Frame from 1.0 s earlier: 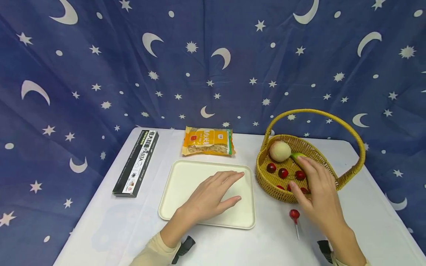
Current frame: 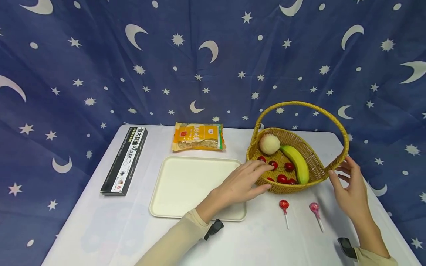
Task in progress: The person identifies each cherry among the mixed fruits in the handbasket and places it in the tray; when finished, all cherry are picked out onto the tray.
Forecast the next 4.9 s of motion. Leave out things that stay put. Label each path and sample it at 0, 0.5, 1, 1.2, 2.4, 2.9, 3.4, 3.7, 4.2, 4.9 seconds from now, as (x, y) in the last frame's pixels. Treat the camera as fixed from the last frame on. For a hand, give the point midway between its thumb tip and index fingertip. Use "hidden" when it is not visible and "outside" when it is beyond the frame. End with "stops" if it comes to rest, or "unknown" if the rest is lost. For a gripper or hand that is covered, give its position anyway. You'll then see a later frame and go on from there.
red cherry: (282, 179) (282, 179) hidden hidden hidden (288, 171) (291, 167) (285, 167) (259, 162) (215, 159)
left hand: (271, 176) (281, 173) (289, 173) (292, 175) (287, 182) (289, 175) (294, 169) (289, 170) (263, 164) (220, 158)
right hand: (334, 162) (324, 165) stops

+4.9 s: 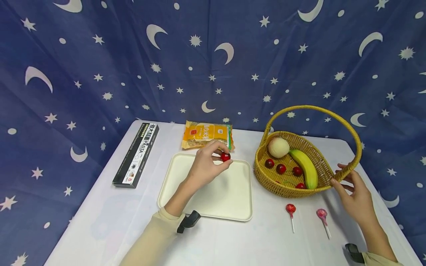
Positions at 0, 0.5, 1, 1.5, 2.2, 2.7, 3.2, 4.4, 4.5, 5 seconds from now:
red cherry: (225, 157) (197, 160) (192, 161) (191, 163) stops
left hand: (230, 158) (201, 159) (196, 162) (197, 163) (217, 155) (242, 155) (273, 159) (286, 175) (285, 175) (289, 171)

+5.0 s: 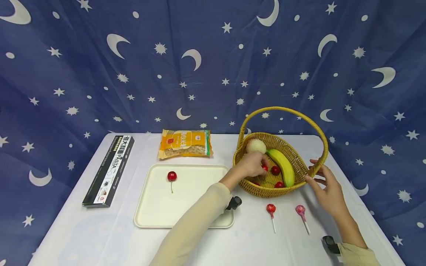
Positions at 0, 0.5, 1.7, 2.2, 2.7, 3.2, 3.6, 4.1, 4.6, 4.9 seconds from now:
red cherry: (264, 168) (261, 160) (210, 159) (191, 163) (188, 170) (189, 176) stops
left hand: (267, 171) (265, 162) (214, 159) (196, 163) (192, 171) (192, 178) (194, 177) (198, 171) (207, 166) (220, 164)

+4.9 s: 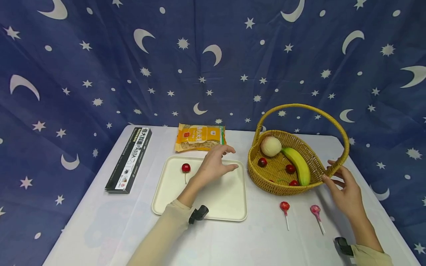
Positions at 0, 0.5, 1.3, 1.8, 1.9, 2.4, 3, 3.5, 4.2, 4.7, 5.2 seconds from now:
red cherry: (262, 162) (262, 162) hidden hidden hidden hidden (277, 159) (278, 161) (254, 161) (231, 161) (225, 167)
left hand: (235, 159) (264, 159) (275, 160) (272, 168) (272, 169) (272, 171) (280, 162) (281, 163) (256, 162) (234, 163) (228, 168)

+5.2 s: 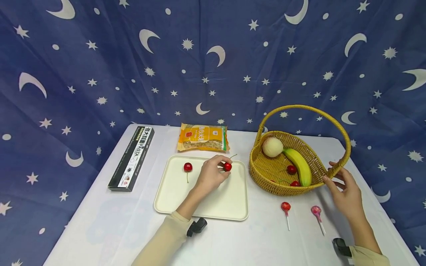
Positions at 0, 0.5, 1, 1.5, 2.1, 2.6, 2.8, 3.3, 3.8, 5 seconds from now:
red cherry: (227, 167) (227, 170) (229, 172) (232, 175) stops
left hand: (230, 168) (229, 171) (231, 171) (232, 174) (237, 170) (252, 161) (261, 161) (280, 166) (294, 169) (309, 165)

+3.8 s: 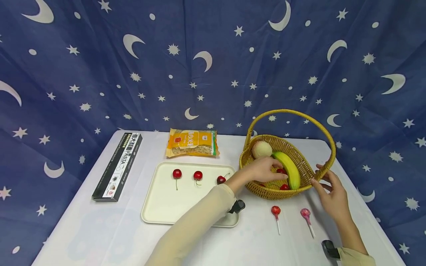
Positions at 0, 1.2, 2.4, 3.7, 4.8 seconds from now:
red cherry: (281, 172) hidden (280, 165) (260, 171) (213, 178)
left hand: (283, 173) (297, 168) (285, 169) (264, 174) (217, 179)

